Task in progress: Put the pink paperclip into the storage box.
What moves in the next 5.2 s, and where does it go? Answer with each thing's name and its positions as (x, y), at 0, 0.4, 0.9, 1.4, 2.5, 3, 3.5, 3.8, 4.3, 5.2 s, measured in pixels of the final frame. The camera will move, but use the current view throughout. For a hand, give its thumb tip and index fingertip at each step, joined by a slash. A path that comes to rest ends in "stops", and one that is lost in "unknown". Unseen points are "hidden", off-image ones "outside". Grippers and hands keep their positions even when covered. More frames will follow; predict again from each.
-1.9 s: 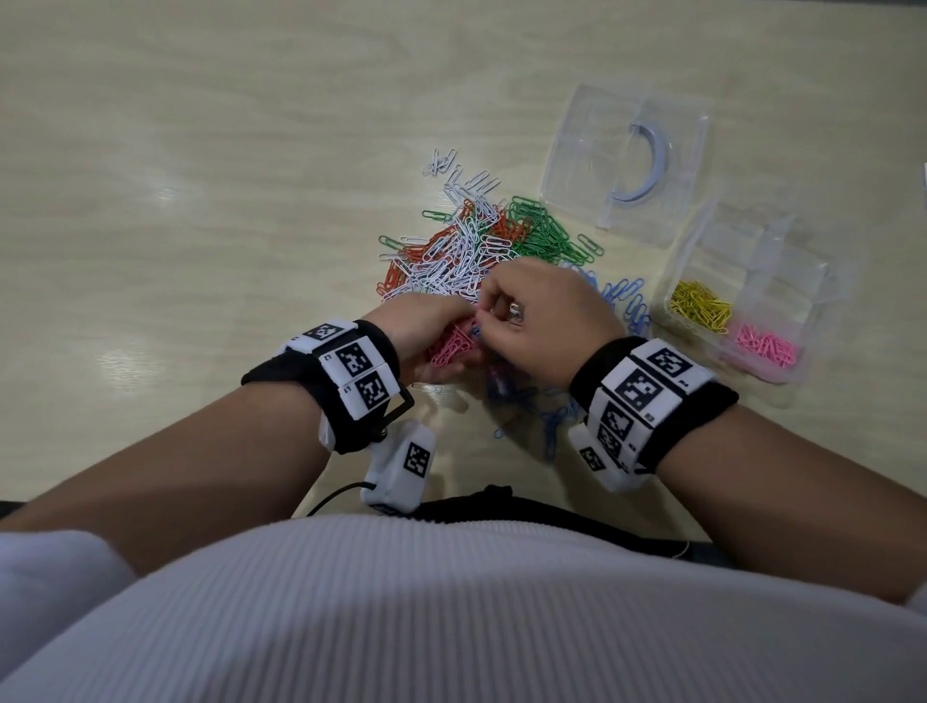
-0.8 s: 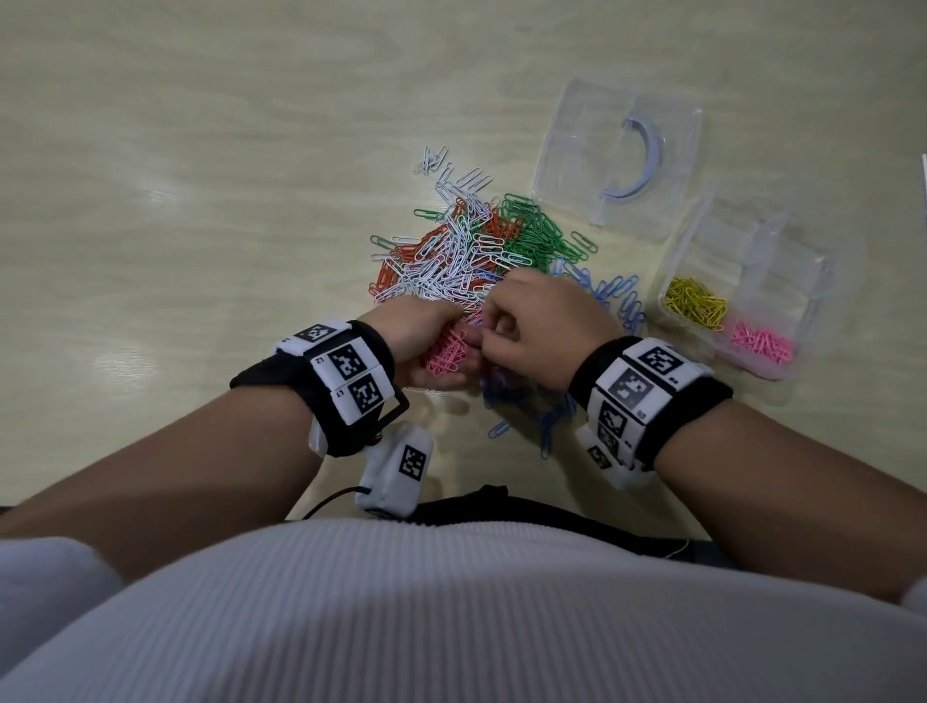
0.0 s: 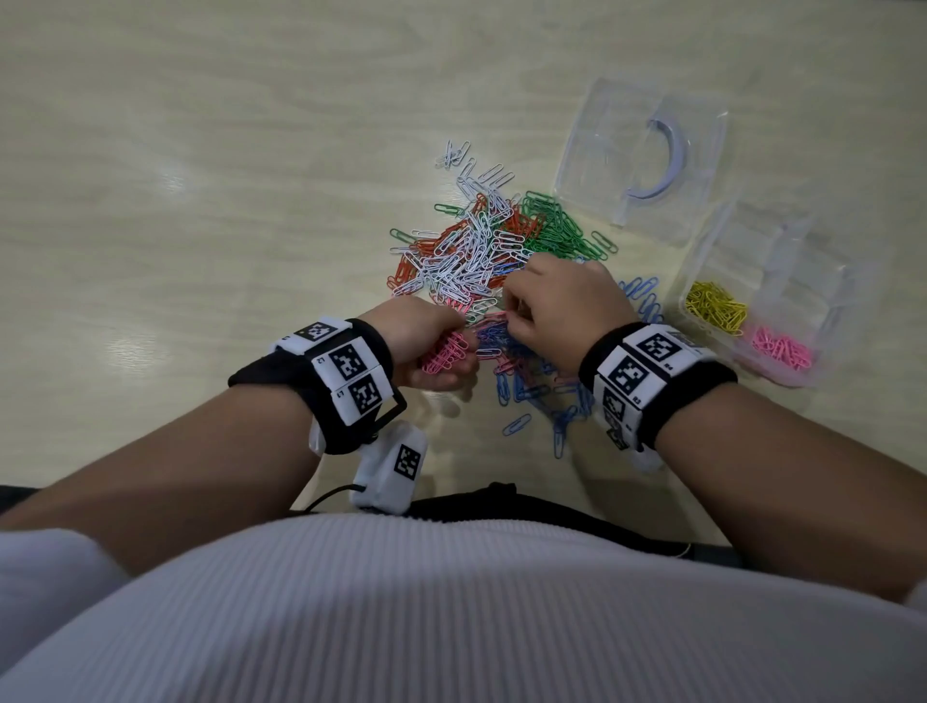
bunch of pink paperclips: (446, 352) (448, 346) (427, 348) (416, 347) (412, 344) (412, 345) (420, 341) (401, 342) (410, 353) (407, 364)
left hand: (464, 318)/(476, 344) (468, 301)/(479, 329) (443, 311)/(454, 341) (432, 312)/(443, 337) (428, 305)/(440, 332) (426, 309)/(436, 334) (434, 301)/(446, 320) (420, 305)/(430, 329) (426, 321)/(440, 341) (439, 329)/(436, 349)
right hand: (509, 305)/(510, 306) (469, 328)/(467, 326) (484, 302)/(488, 303) (476, 276)/(455, 264) (464, 283)/(470, 286) (458, 288)/(452, 282) (429, 312)/(424, 308) (450, 302)/(437, 298) (424, 324)/(427, 318) (487, 322)/(475, 315)

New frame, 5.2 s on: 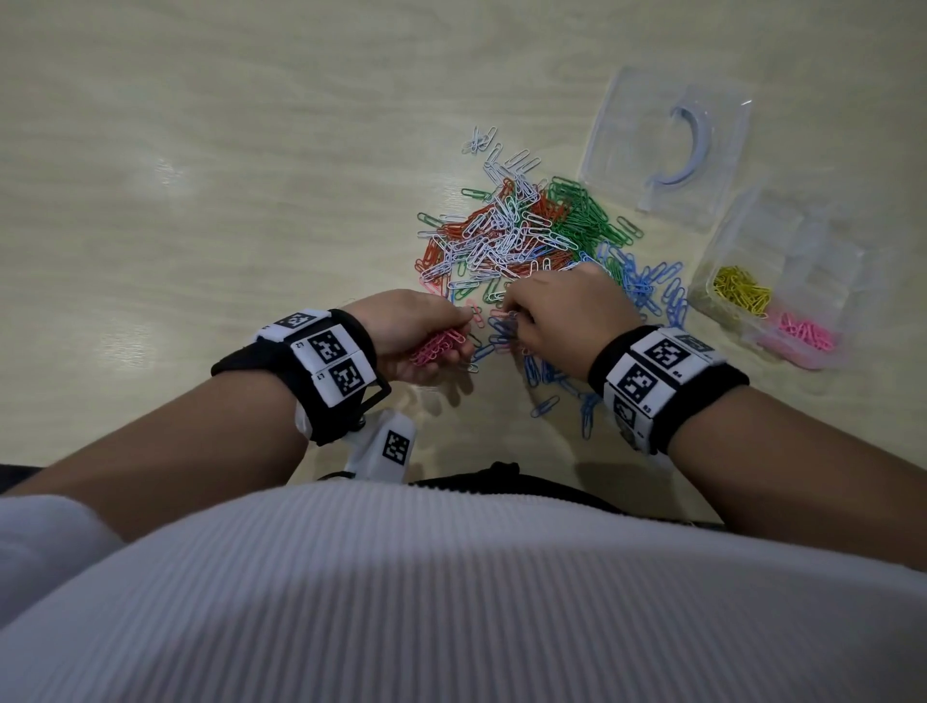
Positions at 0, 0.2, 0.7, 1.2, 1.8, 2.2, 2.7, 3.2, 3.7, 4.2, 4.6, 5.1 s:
bunch of pink paperclips: (439, 345) (440, 345) (430, 346) (421, 343) (398, 351) (439, 334) (452, 342) (449, 343) (454, 336) (463, 336) (475, 335) (468, 337)
left hand: (469, 311)/(468, 329) (465, 310)/(474, 334) (460, 312)/(456, 337) (444, 310)/(449, 335) (423, 317)/(435, 335) (460, 286)/(467, 314) (491, 306)/(478, 329) (488, 309)/(477, 328) (480, 296)/(483, 326) (482, 300)/(494, 329) (499, 301)/(504, 329) (495, 303)/(496, 327)
right hand: (517, 304)/(503, 298) (519, 289)/(506, 281) (468, 305)/(477, 292) (433, 314)/(437, 319) (433, 286)/(434, 272) (459, 297)/(453, 300) (550, 299)/(543, 301) (565, 287)/(551, 283) (514, 297)/(514, 296) (526, 296)/(523, 293) (522, 281)/(507, 283) (552, 303)/(552, 299)

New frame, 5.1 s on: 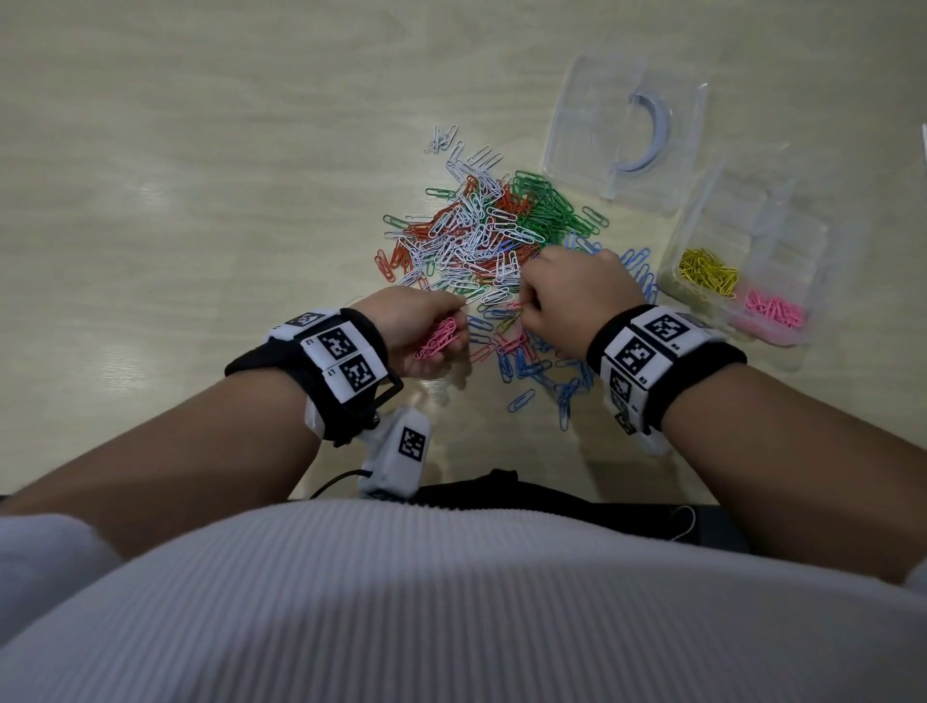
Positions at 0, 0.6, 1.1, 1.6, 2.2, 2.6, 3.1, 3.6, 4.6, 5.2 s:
bunch of pink paperclips: (439, 336) (465, 338) (462, 340) (449, 344) (454, 345) (438, 349) (446, 348) (418, 347) (480, 344) (472, 340)
left hand: (464, 300)/(465, 324) (494, 304)/(500, 327) (485, 307)/(493, 331) (478, 311)/(484, 330) (478, 313)/(485, 335) (465, 320)/(469, 338) (470, 324)/(482, 343) (440, 314)/(447, 333) (501, 314)/(510, 332) (495, 315)/(503, 332)
right hand: (521, 297)/(523, 293) (485, 323)/(482, 317) (519, 339)/(525, 324) (543, 313)/(536, 303) (501, 307)/(505, 304) (496, 336)/(503, 328) (462, 346)/(466, 342) (529, 318)/(519, 324) (564, 289)/(555, 291) (545, 285)/(545, 277)

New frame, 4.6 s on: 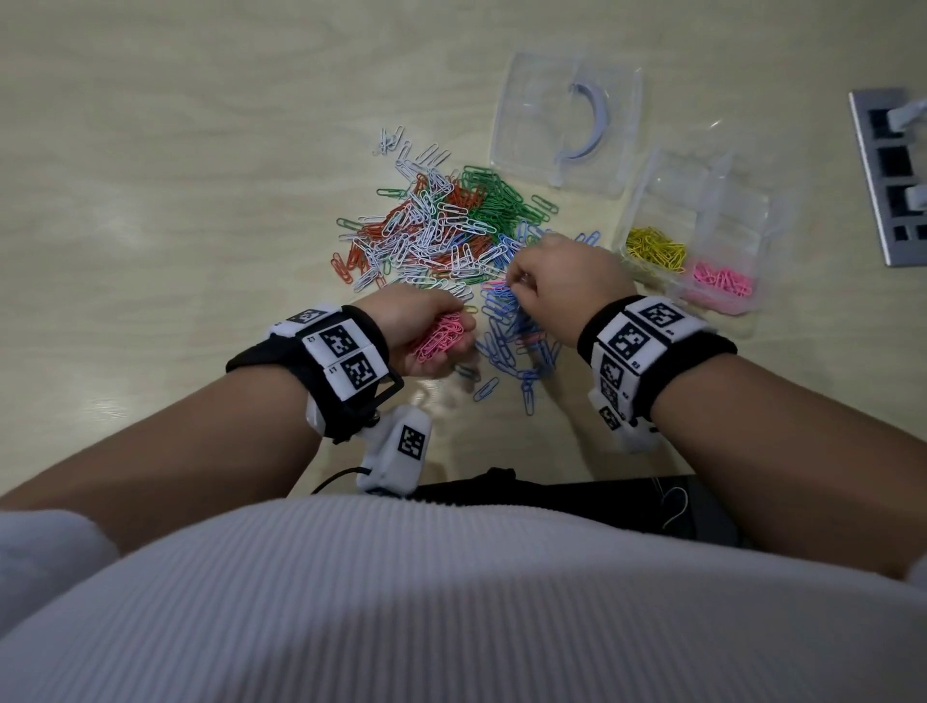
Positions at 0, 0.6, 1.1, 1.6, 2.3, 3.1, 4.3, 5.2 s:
bunch of pink paperclips: (439, 336) (431, 334) (462, 327) (455, 333) (460, 331) (462, 328) (467, 327) (497, 309)
left hand: (458, 305)/(466, 322) (452, 307)/(460, 323) (483, 293)/(494, 312) (476, 302)/(486, 320) (484, 300)/(495, 320) (486, 299)/(498, 315) (492, 296)/(505, 314) (530, 269)/(542, 290)
right hand: (517, 277)/(510, 279) (500, 274)/(500, 267) (539, 277)/(524, 278) (549, 308)/(547, 311) (541, 320)/(547, 315) (543, 298)/(538, 296) (553, 290)/(548, 292) (536, 265)/(525, 265)

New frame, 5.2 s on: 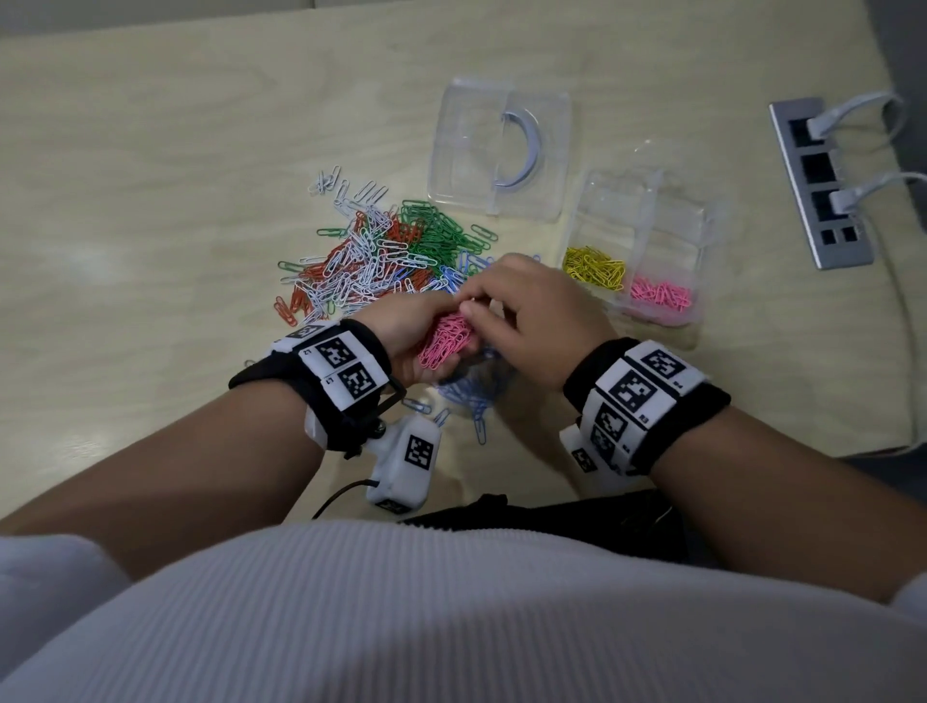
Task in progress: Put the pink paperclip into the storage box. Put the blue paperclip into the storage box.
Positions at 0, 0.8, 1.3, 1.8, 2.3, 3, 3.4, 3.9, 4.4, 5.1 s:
bunch of pink paperclips: (445, 339) (684, 251) (664, 287) stops
bunch of blue paperclips: (472, 383) (472, 383) (472, 383) (472, 383) (472, 383) (472, 383) (472, 383) (472, 383) (432, 327) (431, 343)
left hand: (468, 302)/(478, 323) (712, 212)/(734, 239) (724, 225)/(746, 237) (701, 264)/(737, 219) (455, 264)/(468, 251) (366, 309)/(377, 302) (363, 308)/(372, 308) (396, 325)/(409, 335) (433, 293)/(458, 316) (433, 323)/(456, 315)
right hand: (465, 302)/(457, 300) (741, 256)/(737, 254) (747, 246)/(742, 250) (731, 251)/(724, 248) (572, 265)/(555, 254) (457, 291)/(458, 279) (464, 298)/(476, 276) (479, 312)/(476, 311) (479, 273)/(468, 282) (505, 307)/(498, 305)

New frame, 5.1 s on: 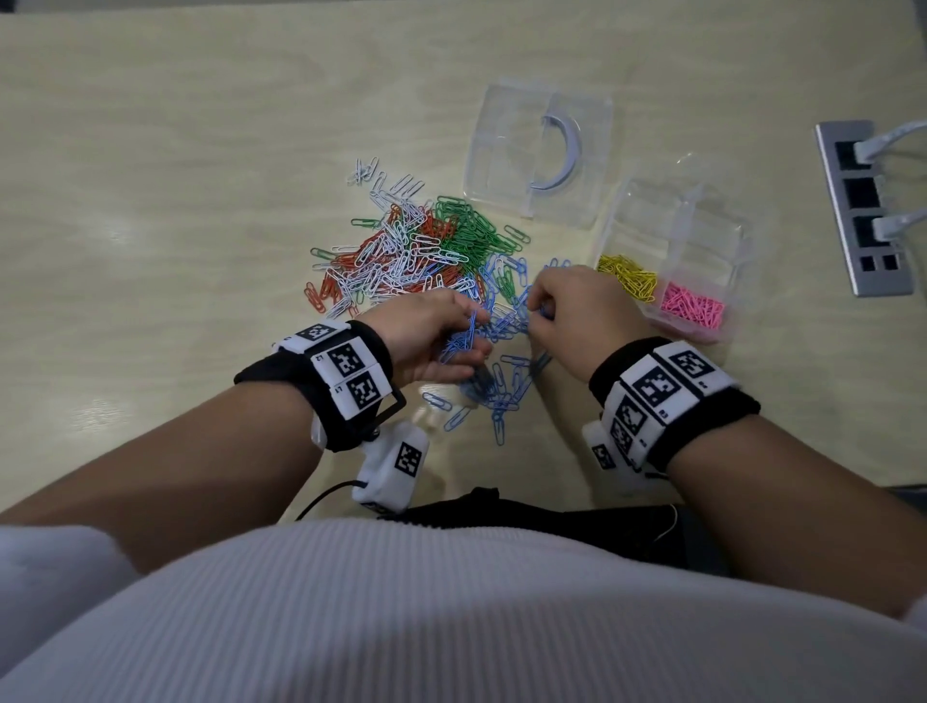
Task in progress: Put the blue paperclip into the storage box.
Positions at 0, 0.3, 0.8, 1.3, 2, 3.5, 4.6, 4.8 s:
bunch of blue paperclips: (459, 341) (474, 332) (463, 349) (482, 338) (470, 343) (447, 352) (409, 367) (365, 366)
left hand: (463, 320)/(487, 314) (494, 304)/(506, 319) (481, 314)/(498, 338) (487, 287)/(515, 326) (480, 308)/(499, 334) (464, 321)/(478, 336) (440, 335)/(440, 351) (404, 318)/(397, 343)
right hand: (536, 310)/(529, 308) (519, 297)/(516, 294) (555, 319)/(552, 280) (548, 299)/(544, 299) (564, 312)/(555, 309) (482, 353)/(469, 345) (451, 352)/(445, 344) (452, 424)/(439, 397)

